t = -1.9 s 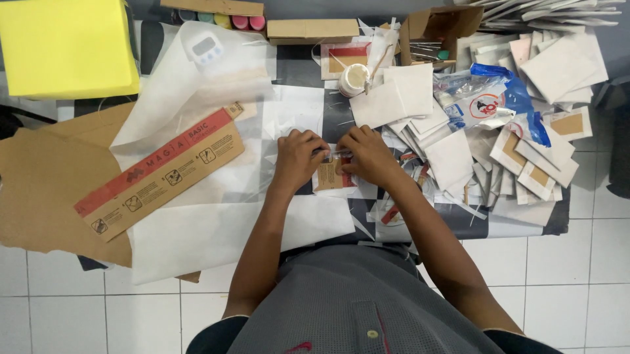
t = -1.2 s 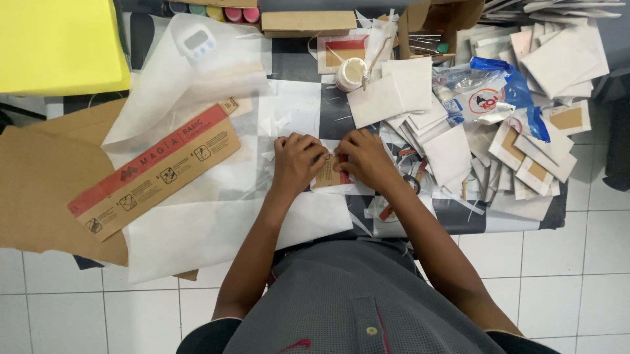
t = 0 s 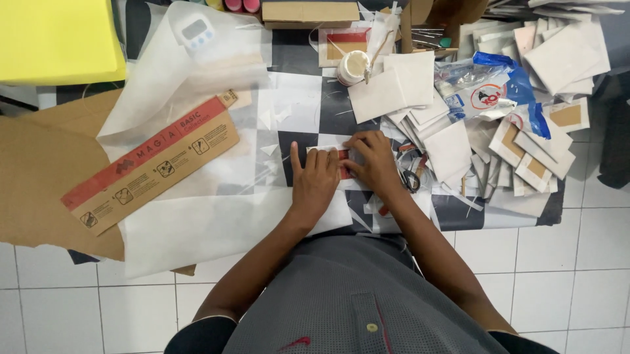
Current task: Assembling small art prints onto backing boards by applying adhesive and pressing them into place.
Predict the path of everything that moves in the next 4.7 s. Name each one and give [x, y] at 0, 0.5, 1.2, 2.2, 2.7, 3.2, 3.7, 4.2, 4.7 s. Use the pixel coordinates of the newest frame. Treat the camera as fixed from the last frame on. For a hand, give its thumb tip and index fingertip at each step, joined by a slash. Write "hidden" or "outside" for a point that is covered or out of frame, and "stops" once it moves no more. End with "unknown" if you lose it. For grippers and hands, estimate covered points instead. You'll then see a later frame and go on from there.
left hand: [333, 165]/[332, 151] [332, 163]/[337, 150] [332, 160]/[342, 148] [338, 176]/[339, 154] [337, 176]/[339, 156] [343, 172]/[339, 158] [344, 171]/[338, 157] [336, 170]/[331, 154] [332, 167]/[330, 152]

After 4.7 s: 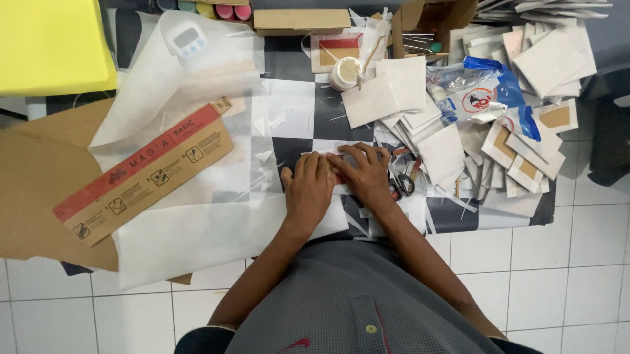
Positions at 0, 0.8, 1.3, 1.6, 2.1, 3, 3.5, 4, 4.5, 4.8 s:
small red-striped cardboard square with white paper wrap: [328, 169] [328, 168] [329, 170] [329, 169] [327, 169] [328, 155] stops
left hand: [327, 172]/[325, 157] [324, 173]/[324, 159] [329, 173]/[325, 159] [331, 175]/[324, 161] [340, 190]/[331, 170] [339, 181]/[339, 166] [318, 159]/[324, 148] [320, 160]/[318, 155] [350, 87]/[335, 53] [355, 86]/[341, 53]
right hand: [333, 166]/[330, 156] [333, 167]/[338, 155] [332, 167]/[340, 153] [334, 168]/[341, 157] [333, 168]/[341, 154] [344, 152]/[351, 133] [351, 150]/[352, 134] [343, 152]/[351, 131] [357, 80]/[356, 68] [359, 68]/[362, 55]

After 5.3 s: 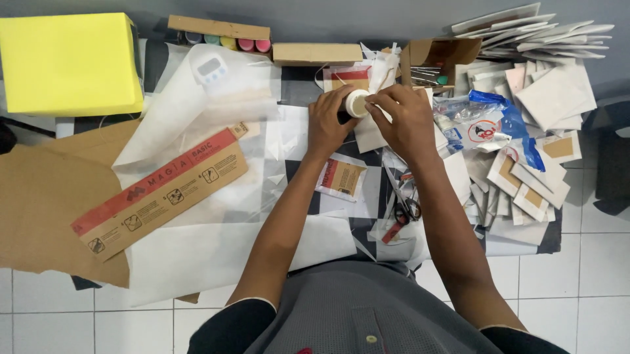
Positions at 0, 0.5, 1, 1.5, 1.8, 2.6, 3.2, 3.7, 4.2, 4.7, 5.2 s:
flat glue spreader stick: [369, 102] [366, 106] [363, 106] [363, 104] [369, 102] [399, 158] [347, 183] [348, 181] [351, 179] [357, 181] [367, 178]
left hand: [362, 118]/[355, 89] [361, 119]/[355, 90] [361, 118]/[355, 89] [361, 118]/[355, 88] [361, 118]/[354, 87] [320, 153]/[340, 146] [321, 204]/[333, 188] [318, 203]/[330, 188] stops
right hand: [369, 105]/[367, 100] [364, 104]/[364, 105] [360, 103]/[361, 106] [363, 102]/[362, 103] [372, 99]/[371, 99] [424, 165]/[422, 163] [361, 194]/[362, 188] [360, 191]/[361, 186] [365, 192]/[365, 187] [372, 192]/[372, 189] [382, 192]/[382, 184]

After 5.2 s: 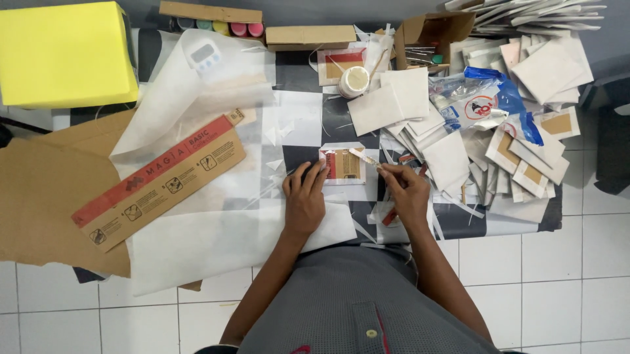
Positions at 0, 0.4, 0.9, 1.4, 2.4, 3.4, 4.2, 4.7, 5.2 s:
flat glue spreader stick: [366, 158] [365, 158] [370, 159] [347, 162] [351, 161] [354, 163] [350, 162] [354, 159] [348, 161]
right hand: [381, 171]/[381, 164] [384, 167]/[381, 164] [389, 168]/[386, 168] [364, 170]/[362, 170] [365, 173]/[361, 173] [370, 175]/[365, 175] [369, 174]/[365, 174] [371, 168]/[371, 167] [360, 175]/[362, 178]

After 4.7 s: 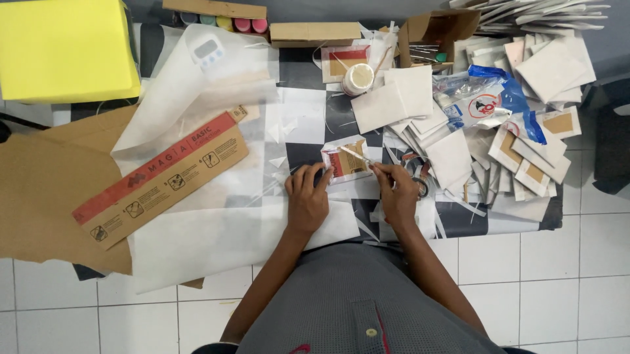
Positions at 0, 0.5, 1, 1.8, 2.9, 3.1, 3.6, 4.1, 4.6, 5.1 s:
flat glue spreader stick: [357, 156] [352, 158] [361, 158] [347, 163] [344, 164] [358, 161] [359, 161] [357, 163] [361, 160] [368, 158]
right hand: [375, 166]/[375, 164] [363, 173]/[365, 176] [368, 174]/[371, 179] [357, 179]/[359, 181] [356, 180]/[358, 183] [367, 178]/[369, 181] [369, 177]/[371, 183] [365, 180]/[369, 187] [371, 177]/[373, 180] [383, 170]/[380, 173]

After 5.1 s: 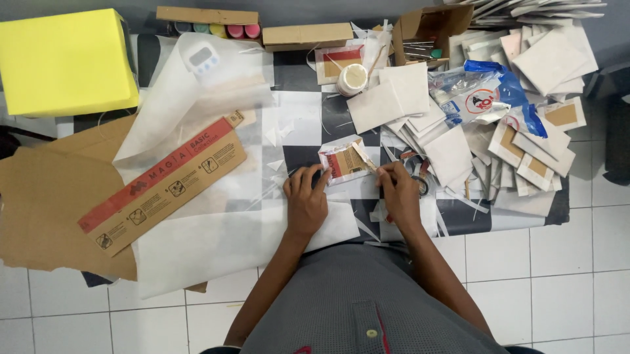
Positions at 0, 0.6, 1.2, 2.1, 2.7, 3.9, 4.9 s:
flat glue spreader stick: [365, 157] [369, 156] [347, 163] [383, 87] [361, 59] [372, 142] [378, 145]
left hand: [316, 188]/[330, 172] [316, 188]/[330, 171] [316, 188]/[330, 171] [314, 188]/[328, 172] [361, 96]/[341, 62] [333, 161]/[345, 152] [328, 187]/[343, 175]
right hand: [380, 170]/[378, 172] [383, 169]/[381, 172] [363, 175]/[362, 176] [400, 94]/[399, 94] [357, 73]/[356, 79] [393, 138]/[389, 136] [399, 151]/[395, 156]

